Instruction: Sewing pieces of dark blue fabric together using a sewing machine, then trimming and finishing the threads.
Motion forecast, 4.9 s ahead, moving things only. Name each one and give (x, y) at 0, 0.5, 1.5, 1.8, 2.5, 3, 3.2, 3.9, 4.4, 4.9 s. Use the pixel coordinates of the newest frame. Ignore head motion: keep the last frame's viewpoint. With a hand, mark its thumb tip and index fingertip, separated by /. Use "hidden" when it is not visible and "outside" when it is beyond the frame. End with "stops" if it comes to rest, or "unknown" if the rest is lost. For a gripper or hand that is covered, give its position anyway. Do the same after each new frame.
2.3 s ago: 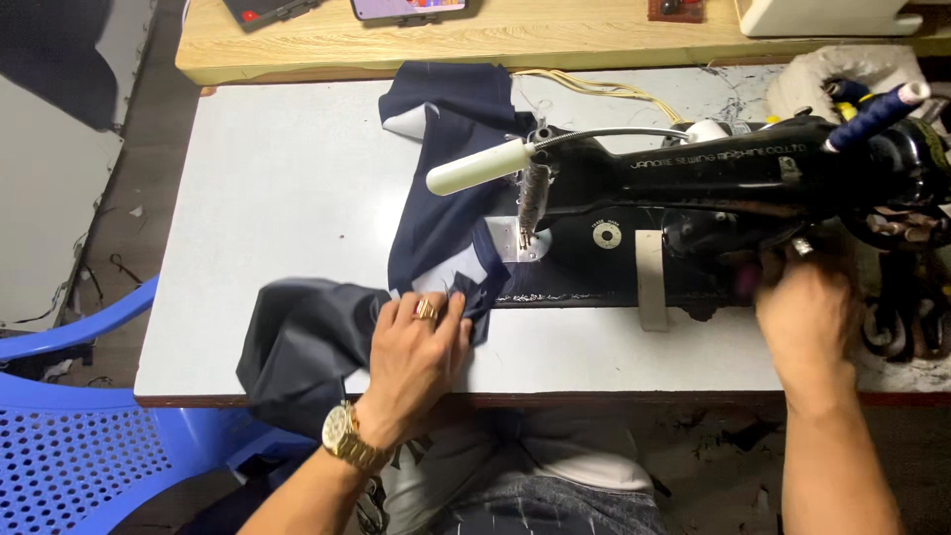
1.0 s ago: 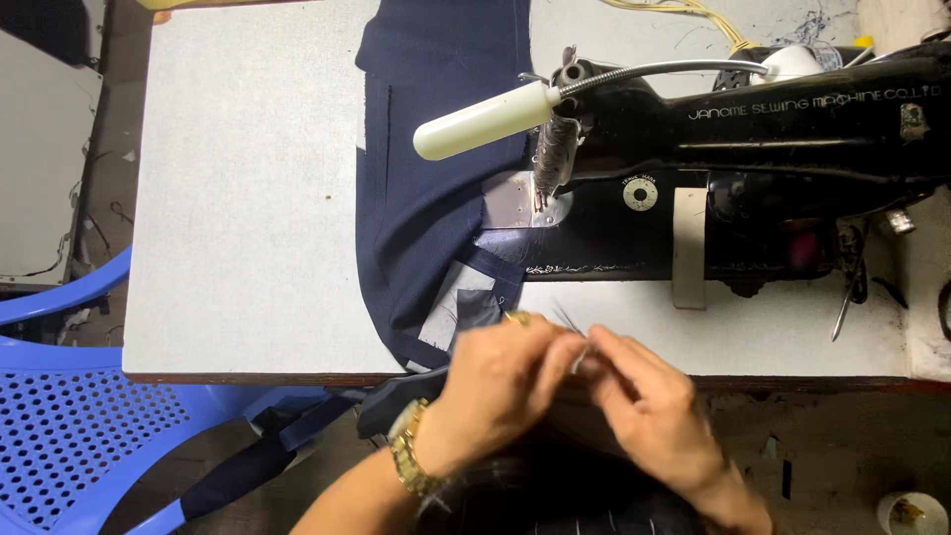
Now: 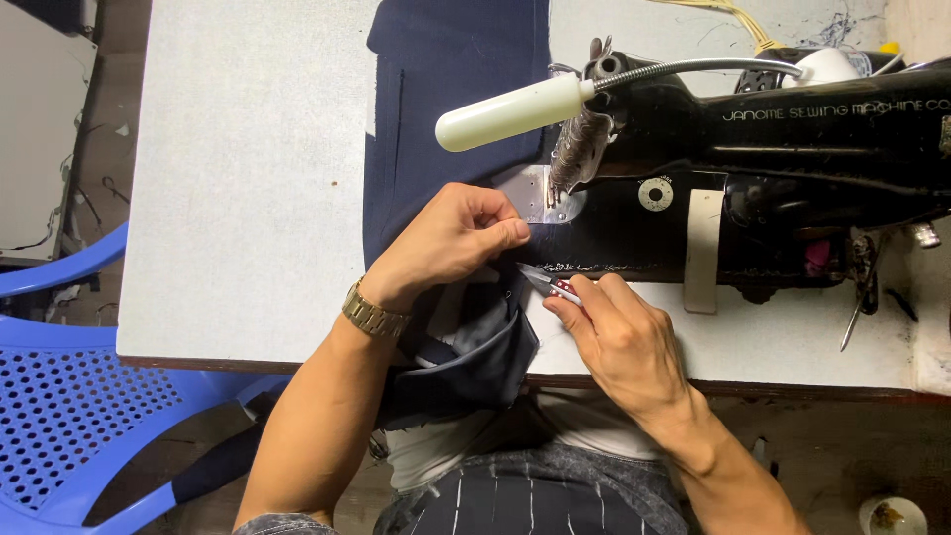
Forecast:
dark blue fabric piece: (431, 186) (427, 188) (423, 187) (427, 203) (416, 204) (415, 206) (415, 204) (431, 202) (454, 218) (478, 218)
red-handled thread snips: (553, 285) (562, 285) (546, 278) (589, 275) (516, 285) (509, 276) (684, 303) (848, 315) stops
left hand: (529, 230)/(517, 244) (507, 222)/(507, 240) (499, 218)/(499, 236) (521, 295)/(498, 266) (462, 264)/(477, 265) (455, 264)/(472, 263) (494, 298)/(501, 297) (556, 299)/(548, 296) (461, 190)/(466, 151) (478, 137)/(497, 86)
right hand: (554, 302)/(571, 287) (563, 300)/(577, 283) (546, 292)/(560, 280) (593, 289)/(595, 280) (504, 291)/(514, 286) (512, 287)/(511, 287) (673, 323)/(689, 305) (598, 291)/(574, 271) (532, 239)/(548, 214) (568, 219)/(578, 223)

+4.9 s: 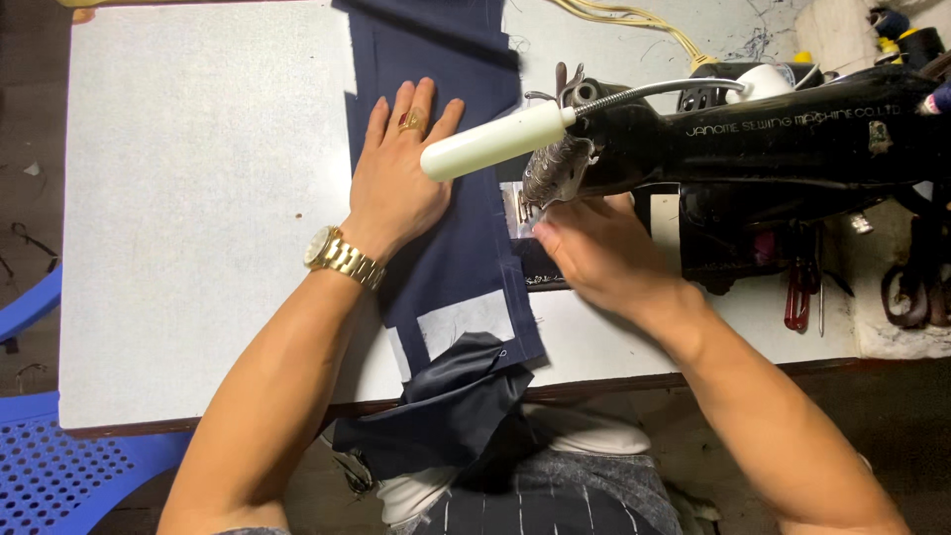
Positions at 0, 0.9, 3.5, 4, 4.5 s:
dark blue fabric piece: (453, 238) (469, 189) (455, 158) (457, 154) (459, 143)
left hand: (444, 156)/(458, 105) (508, 276)/(539, 240) (504, 241)/(536, 212) (506, 242)/(539, 214) (505, 247)/(530, 223)
right hand: (541, 231)/(550, 234) (529, 294)/(558, 291) unknown

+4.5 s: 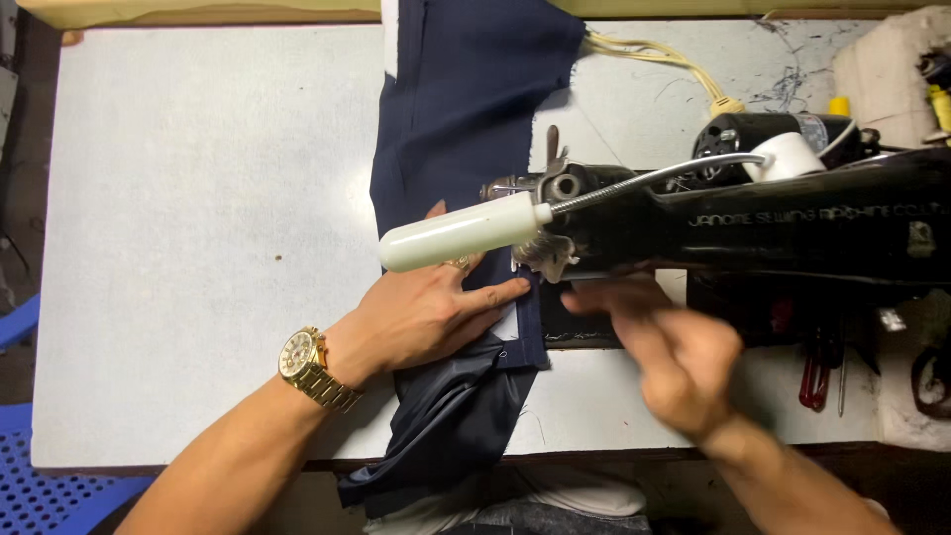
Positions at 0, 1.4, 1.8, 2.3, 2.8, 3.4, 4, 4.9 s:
dark blue fabric piece: (453, 193) (462, 266) (463, 267) (464, 269) (459, 272) stops
left hand: (497, 307)/(526, 283) (481, 360)/(489, 355) (485, 362)/(485, 363) (504, 370)/(500, 370) (510, 378)/(504, 371) (505, 368)/(501, 362) (512, 367)/(527, 348) (511, 374)/(534, 343)
right hand: (637, 324)/(617, 308) (523, 370)/(515, 367) (531, 364)/(519, 363) (527, 382)/(522, 382) (529, 386)/(527, 386) (531, 386)/(527, 377) (532, 390)/(526, 381) (565, 284)/(579, 254)

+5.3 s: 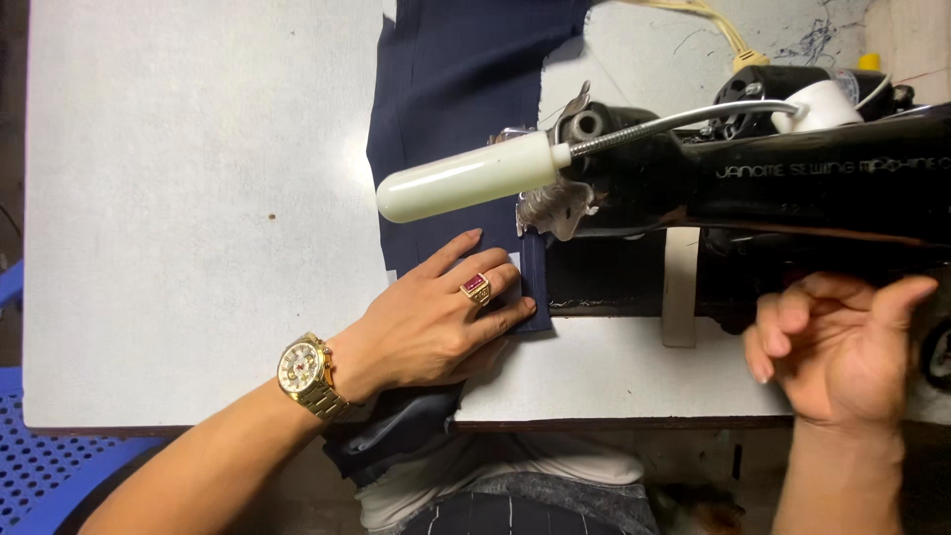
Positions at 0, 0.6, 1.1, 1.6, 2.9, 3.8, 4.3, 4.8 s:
dark blue fabric piece: (453, 226) (449, 224) (455, 220) (453, 219) (456, 161) (453, 159) (446, 155) (442, 158)
left hand: (503, 326)/(532, 301) (504, 334)/(528, 307) (506, 336)/(530, 306) (493, 331)/(527, 304) (503, 321)/(530, 291) (493, 292)/(530, 251) (492, 274)/(526, 234) (482, 274)/(524, 248)
right hand: (936, 285)/(814, 282) (840, 278)/(830, 321) (843, 288)/(811, 321) (697, 323)/(703, 301) (575, 178)/(547, 154) (616, 81)/(585, 133) (631, 300)/(609, 276) unknown

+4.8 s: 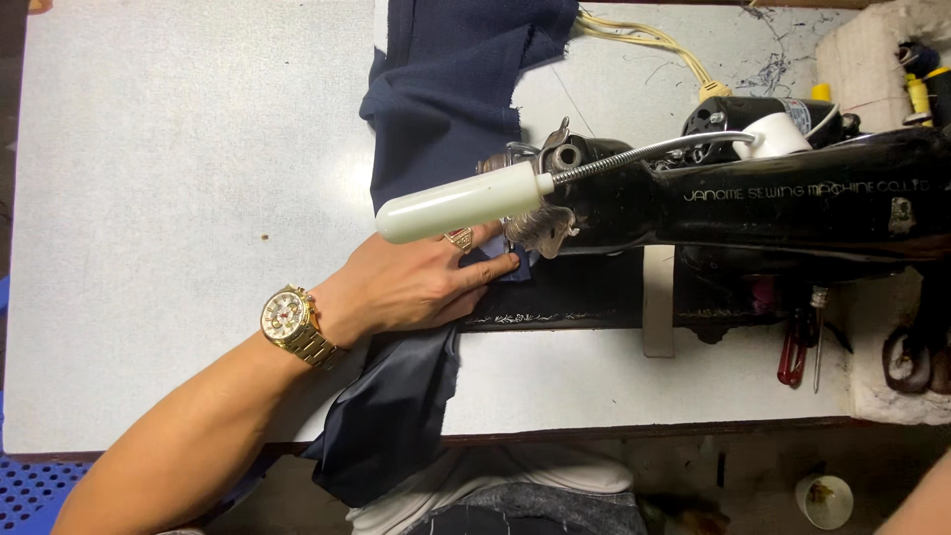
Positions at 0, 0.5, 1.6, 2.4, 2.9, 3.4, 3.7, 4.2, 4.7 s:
dark blue fabric piece: (438, 175) (452, 233) (448, 228) (455, 233) (448, 266) (459, 251) stops
beige cardboard strip: (658, 299) (644, 380) (505, 278) (511, 270) (506, 265) (503, 249) (506, 265) (505, 244) (510, 266)
left hand: (476, 285)/(516, 259) (500, 388)/(515, 363) (491, 286)/(507, 267) (500, 283)/(508, 273) (482, 298)/(502, 278) (497, 290)/(462, 304) (490, 296)/(475, 312) (500, 293)/(505, 286) (492, 297)/(483, 307)

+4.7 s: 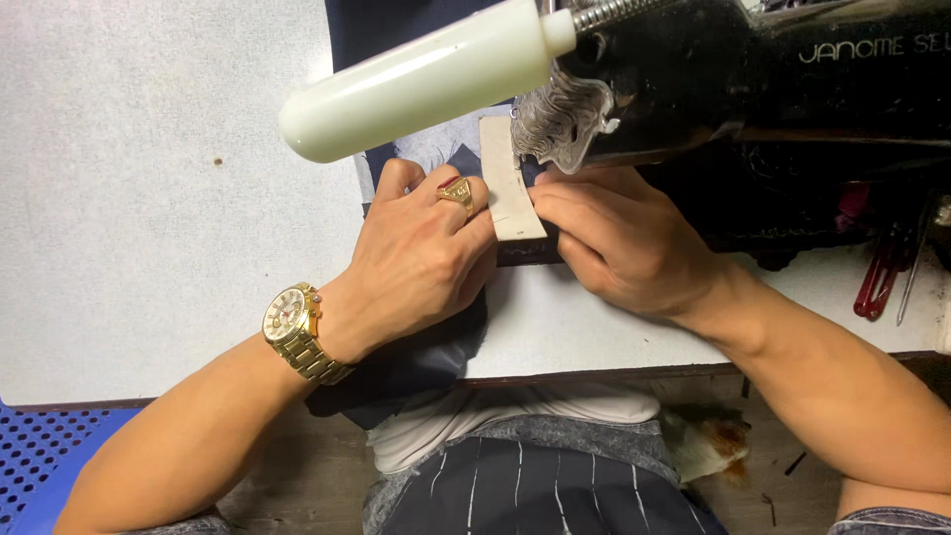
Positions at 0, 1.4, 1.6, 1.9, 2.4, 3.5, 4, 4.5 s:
dark blue fabric piece: (438, 156) (436, 160) (440, 165) (439, 151) (429, 194) (436, 96) (435, 95) (438, 103)
beige cardboard strip: (508, 178) (508, 185) (505, 188) (507, 189) (511, 201) (516, 219) (511, 230) (506, 239)
left hand: (490, 219)/(479, 232) (493, 225)/(473, 238) (502, 237)/(483, 234) (501, 210)/(514, 206) (494, 214)/(513, 194) (488, 226)/(514, 194) (501, 270)/(508, 200) (507, 272)/(501, 209)
right hand: (570, 213)/(535, 204) (557, 225)/(536, 214) (549, 229)/(536, 226) (558, 227)/(534, 218) (570, 217)/(549, 213) (558, 224)/(544, 216) (559, 236)/(548, 222) (535, 250)/(545, 226)

